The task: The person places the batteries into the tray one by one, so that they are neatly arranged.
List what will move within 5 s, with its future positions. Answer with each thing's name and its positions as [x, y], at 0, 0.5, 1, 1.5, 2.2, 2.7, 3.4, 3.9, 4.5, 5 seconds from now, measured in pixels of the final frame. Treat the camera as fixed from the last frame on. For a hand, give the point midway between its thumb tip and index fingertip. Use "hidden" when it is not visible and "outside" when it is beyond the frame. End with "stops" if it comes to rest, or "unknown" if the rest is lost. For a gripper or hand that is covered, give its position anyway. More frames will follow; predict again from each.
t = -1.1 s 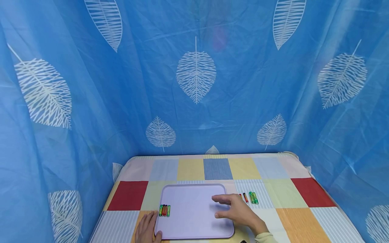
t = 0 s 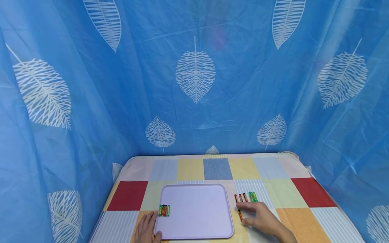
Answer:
red and black battery: [240, 215] [240, 215] [239, 213] [227, 207] [203, 203] [187, 203] [172, 210] stops
right hand: [240, 217] [240, 218] [239, 216] [227, 208] [203, 204] [187, 204] [171, 210] [169, 212] [174, 208] [188, 209]

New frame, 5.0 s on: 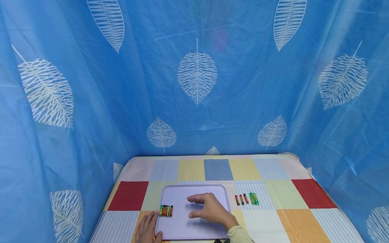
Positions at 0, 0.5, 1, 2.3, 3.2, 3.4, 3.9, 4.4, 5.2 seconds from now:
green battery: [255, 198] [255, 198] [255, 198] [256, 198] [231, 201] [220, 202] [197, 203] [178, 206] [174, 209]
right hand: [189, 209] [213, 205] [238, 203] [255, 200] [231, 201] [219, 203] [196, 204] [178, 207] [171, 211]

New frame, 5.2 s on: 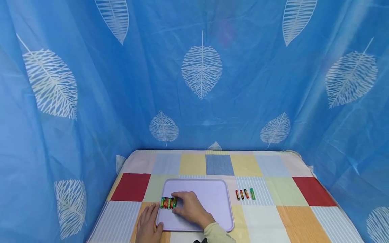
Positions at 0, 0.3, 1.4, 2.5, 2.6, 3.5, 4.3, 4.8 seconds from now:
green battery: [252, 194] [252, 194] [252, 194] [252, 194] [252, 194] [253, 194] [228, 195] [199, 195]
right hand: [172, 205] [176, 202] [225, 193] [255, 193] [255, 193] [253, 194] [227, 195] [199, 195]

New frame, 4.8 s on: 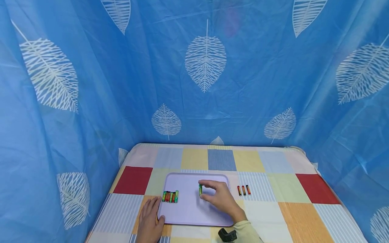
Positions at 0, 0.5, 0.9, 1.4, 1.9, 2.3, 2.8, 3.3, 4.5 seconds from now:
green battery: [201, 190] [182, 193] [179, 196] stops
right hand: [201, 190] [181, 194] [178, 197] [184, 196] [202, 195] [220, 192] [243, 189] [249, 190] [247, 188]

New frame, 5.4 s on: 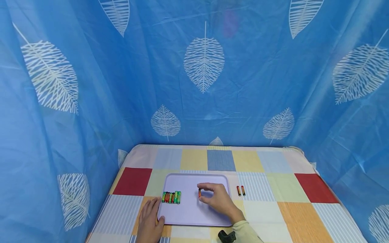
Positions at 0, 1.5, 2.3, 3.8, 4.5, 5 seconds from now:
red and black battery: [200, 192] [182, 198] stops
red and black battery: [243, 190] [243, 190] hidden [235, 189] [199, 193] [185, 196]
right hand: [200, 193] [193, 194] [227, 188] [234, 189] [198, 194] [184, 198]

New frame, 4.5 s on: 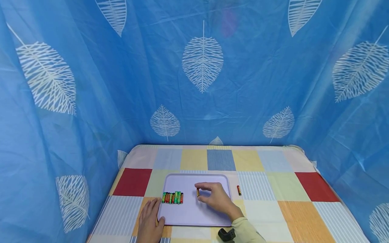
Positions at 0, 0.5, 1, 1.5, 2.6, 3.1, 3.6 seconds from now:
red and black battery: [198, 192] [184, 196] stops
red and black battery: [239, 190] [239, 190] [239, 190] [239, 190] [239, 190] [239, 189] [228, 187]
right hand: [198, 193] [184, 197] [185, 197] [200, 194] [239, 190] [238, 190] [228, 188]

